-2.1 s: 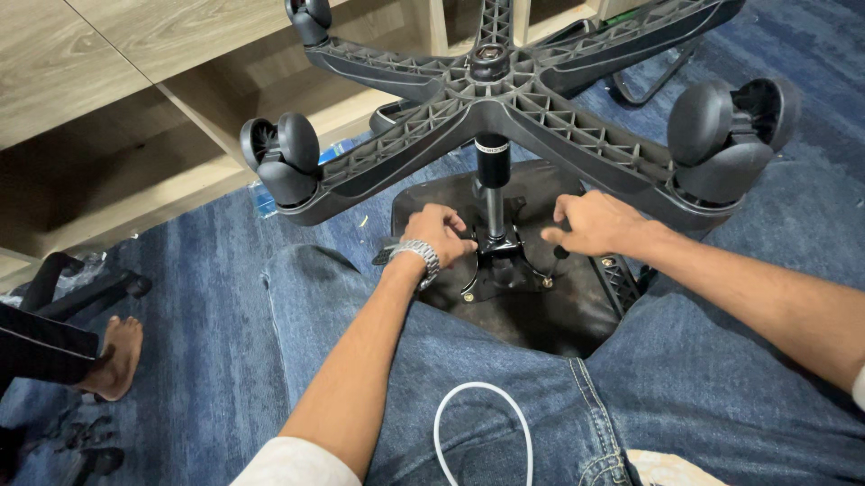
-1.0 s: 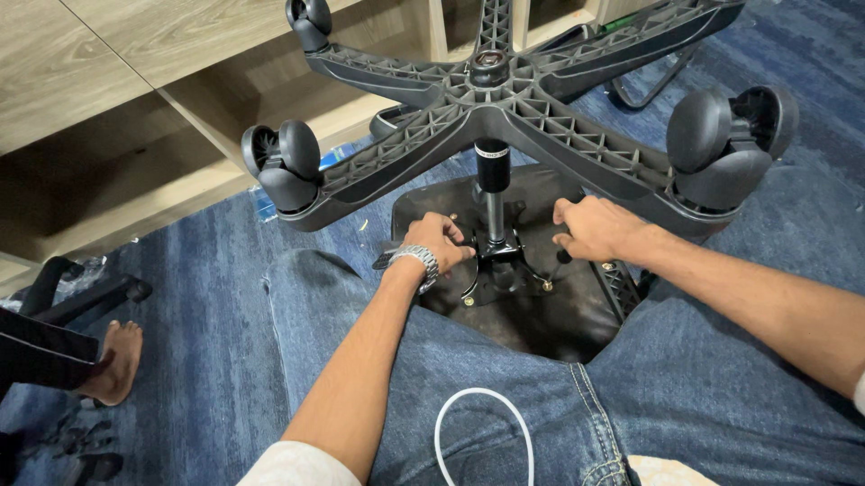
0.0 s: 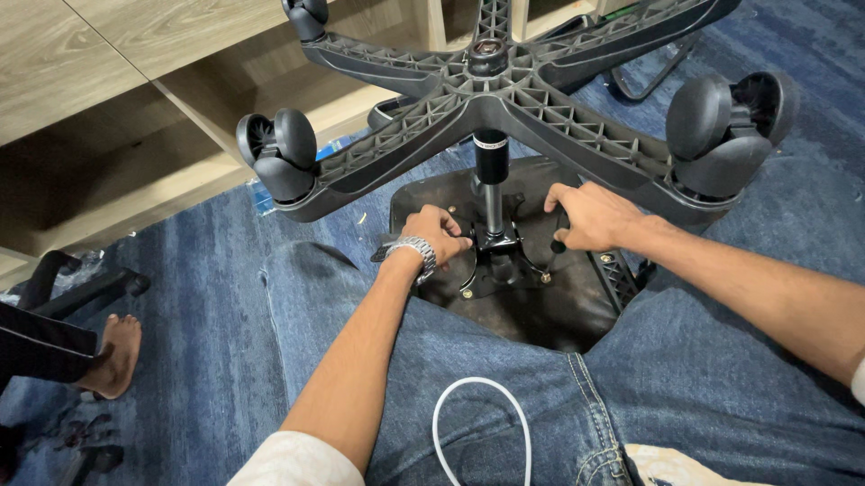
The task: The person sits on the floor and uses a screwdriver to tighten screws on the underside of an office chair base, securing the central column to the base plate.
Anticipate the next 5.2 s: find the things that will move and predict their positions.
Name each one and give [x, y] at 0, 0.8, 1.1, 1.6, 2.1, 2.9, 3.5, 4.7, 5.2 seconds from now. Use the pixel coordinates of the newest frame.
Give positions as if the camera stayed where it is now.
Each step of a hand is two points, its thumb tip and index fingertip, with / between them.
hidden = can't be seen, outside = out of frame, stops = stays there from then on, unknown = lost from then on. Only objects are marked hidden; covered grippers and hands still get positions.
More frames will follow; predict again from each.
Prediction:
black-handled screwdriver: [558, 244] [559, 244] [555, 244] [553, 242] [555, 241] [525, 239] [503, 264] [489, 263] [490, 265]
left hand: [469, 243]/[452, 238] [468, 244]/[453, 241] [469, 245]/[454, 240] [470, 246]/[454, 241] [469, 245]/[455, 242] [506, 246]/[489, 217] [513, 256]/[494, 258] [501, 255]/[485, 264] [502, 257]/[487, 265]
right hand: [562, 239]/[557, 208] [562, 237]/[557, 207] [559, 240]/[551, 211] [549, 229]/[553, 210] [550, 226]/[556, 209] [523, 223]/[538, 215] [549, 240]/[550, 247] [551, 282]/[546, 278] [537, 281]/[544, 273]

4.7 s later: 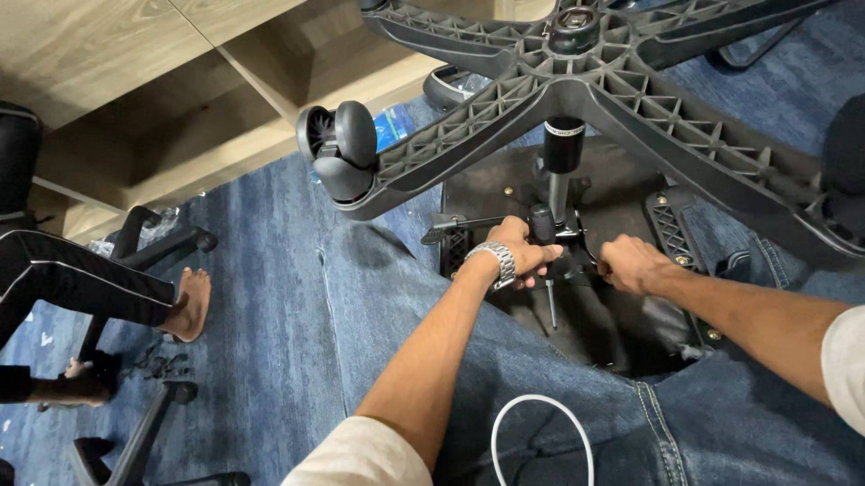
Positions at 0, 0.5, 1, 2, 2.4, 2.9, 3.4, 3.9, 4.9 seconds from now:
black-handled screwdriver: [546, 259] [547, 261] [547, 258] [548, 259] [550, 261] [550, 259] [532, 247] [553, 236] [549, 232]
brass screw with washer: [603, 273] [597, 273] [606, 275] [610, 281] [617, 281] [618, 283] [591, 263] [591, 241] [593, 230]
left hand: [561, 252]/[542, 259] [562, 254]/[544, 260] [563, 252]/[544, 257] [563, 253]/[545, 257] [565, 254]/[543, 256] [563, 251]/[542, 259] [550, 222]/[548, 233] [592, 240]/[583, 244] [589, 226]/[583, 233]
right hand: [613, 278]/[607, 273] [596, 277]/[606, 268] [614, 277]/[606, 269] [616, 295]/[605, 277] [622, 293]/[617, 280] [623, 290]/[626, 279] [597, 264]/[601, 266] [600, 232]/[612, 235] [594, 219]/[574, 215]

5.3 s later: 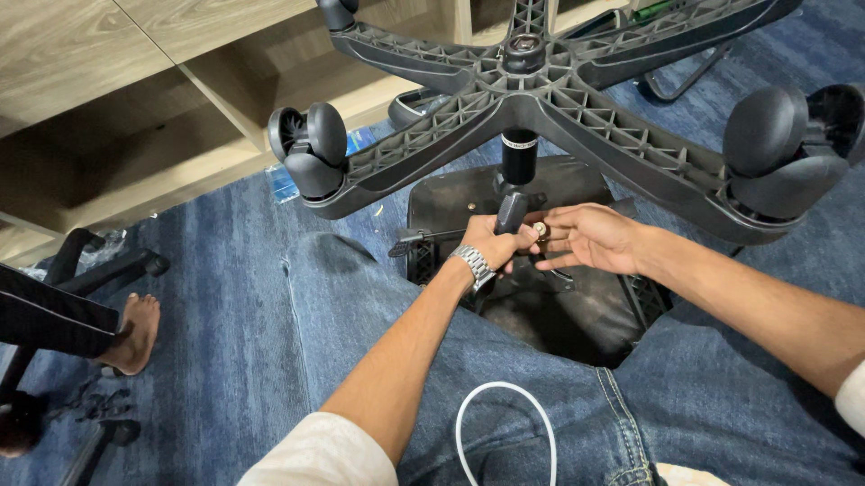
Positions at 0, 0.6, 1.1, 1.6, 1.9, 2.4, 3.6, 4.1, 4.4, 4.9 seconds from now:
brass screw with washer: [539, 229] [536, 227] [531, 224] [525, 218] [532, 221] [536, 218] hidden [527, 217] stops
left hand: [536, 233]/[533, 239] [534, 231]/[531, 237] [527, 225]/[526, 232] [521, 216]/[520, 233] [527, 223]/[523, 220] [530, 220]/[528, 214] [517, 236]/[513, 216] [524, 218]/[517, 222] [523, 217]/[518, 218] [520, 220]/[525, 223]
right hand: [546, 218]/[523, 223] [541, 219]/[526, 212] [534, 218]/[520, 208] [535, 215]/[529, 219] [543, 223]/[538, 215] [545, 218]/[538, 205] [542, 224]/[533, 229] [538, 229]/[526, 219] stops

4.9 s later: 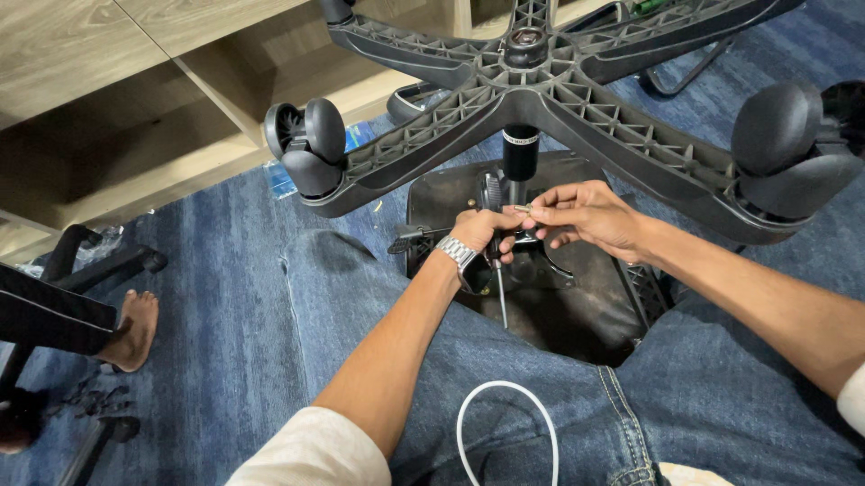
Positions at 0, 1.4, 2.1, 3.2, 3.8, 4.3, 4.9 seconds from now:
black-handled screwdriver: [495, 243] [492, 227] [499, 235] [499, 237] [498, 228] stops
brass screw with washer: [524, 209] [530, 211] hidden hidden hidden hidden [539, 225]
left hand: [520, 216]/[526, 219] [536, 219]/[526, 212] [539, 241]/[515, 225] [537, 241]/[519, 226] [538, 229]/[517, 214] [535, 219]/[518, 210] [537, 227]/[529, 227]
right hand: [537, 210]/[530, 213] [539, 212]/[534, 214] [545, 213]/[534, 231] [538, 228]/[531, 238] [545, 219]/[534, 228] [547, 212]/[540, 221] [538, 223]/[533, 228]

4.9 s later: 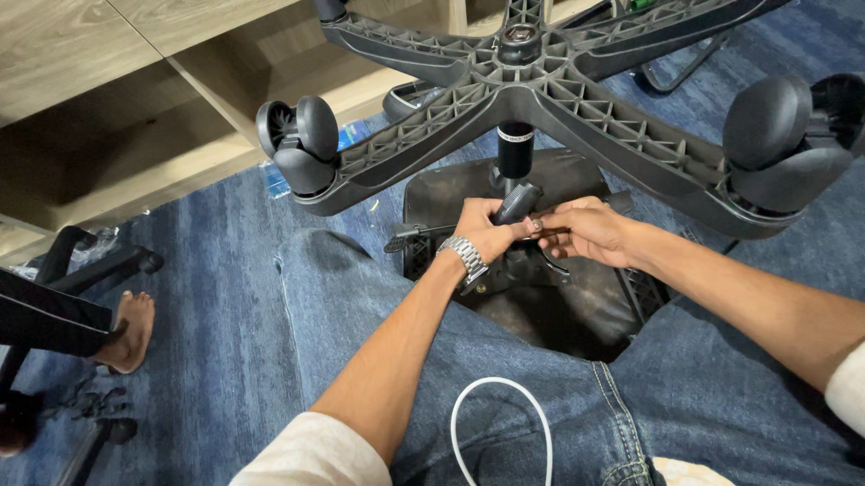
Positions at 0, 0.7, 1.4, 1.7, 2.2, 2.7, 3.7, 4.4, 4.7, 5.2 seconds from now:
black-handled screwdriver: [497, 228] [488, 230] [493, 227] [494, 228] [496, 225] [513, 220] [497, 252] [492, 284] [490, 298] [486, 321]
brass screw with washer: [537, 224] [523, 213] [525, 215] [526, 217] [535, 221] [558, 219] [812, 71] [799, 52] [655, 244] [655, 244]
left hand: [534, 226]/[526, 226] [517, 213]/[505, 227] [522, 216]/[514, 223] [528, 216]/[517, 226] [527, 211]/[515, 226] [545, 213]/[534, 222] [519, 262]/[506, 263] [547, 308]/[550, 316] [519, 304]/[535, 311] [485, 278]/[488, 291]
right hand: [536, 222]/[530, 227] [541, 208]/[529, 200] [534, 217]/[525, 216] [537, 220]/[529, 217] [539, 217]/[525, 215] [555, 224]/[546, 222] [790, 95]/[783, 101] [758, 151]/[757, 162] [760, 165]/[760, 178] [634, 216]/[645, 222]

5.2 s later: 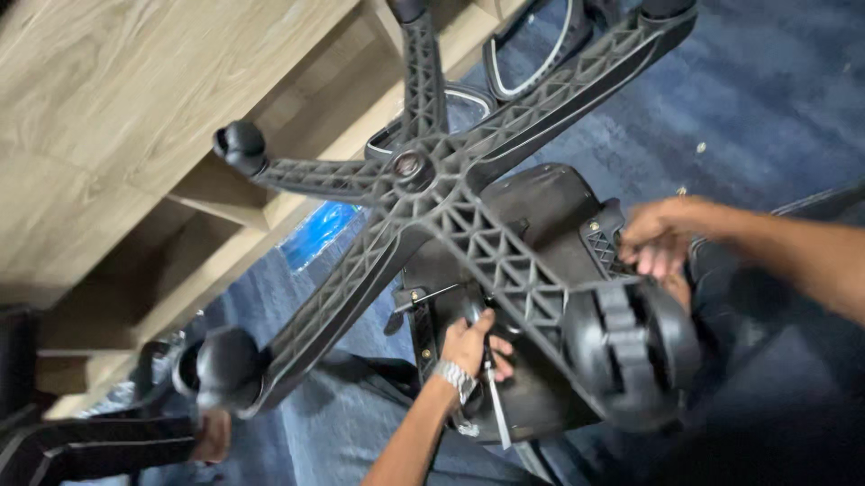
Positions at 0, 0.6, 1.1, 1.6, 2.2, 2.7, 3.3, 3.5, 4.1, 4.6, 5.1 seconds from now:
black-handled screwdriver: [485, 358] [534, 326] [509, 298] [509, 300] [510, 311] [504, 321] [483, 314] [482, 308] [472, 318] [483, 319] [484, 313]
black office chair with five-arm wheeled base: [453, 236] [453, 236] [453, 236] [509, 235] [517, 227] stops
left hand: [484, 315]/[488, 327] [473, 305]/[476, 322] [442, 352]/[425, 349] [450, 363]/[437, 361] [430, 366]/[420, 365] [446, 360]/[438, 360] [456, 308]/[452, 306] [482, 295]/[487, 283] [491, 311]/[486, 295] [490, 312]/[485, 297] [489, 313]/[479, 301]
right hand: [631, 257]/[641, 262] [516, 332]/[512, 329] [499, 310]/[502, 299] [495, 314]/[497, 304] [502, 319]/[504, 310] [498, 334]/[498, 319] [475, 326]/[488, 313] [474, 323]/[492, 307] [482, 307]/[450, 295] [490, 307]/[464, 295] [485, 310]/[486, 284]

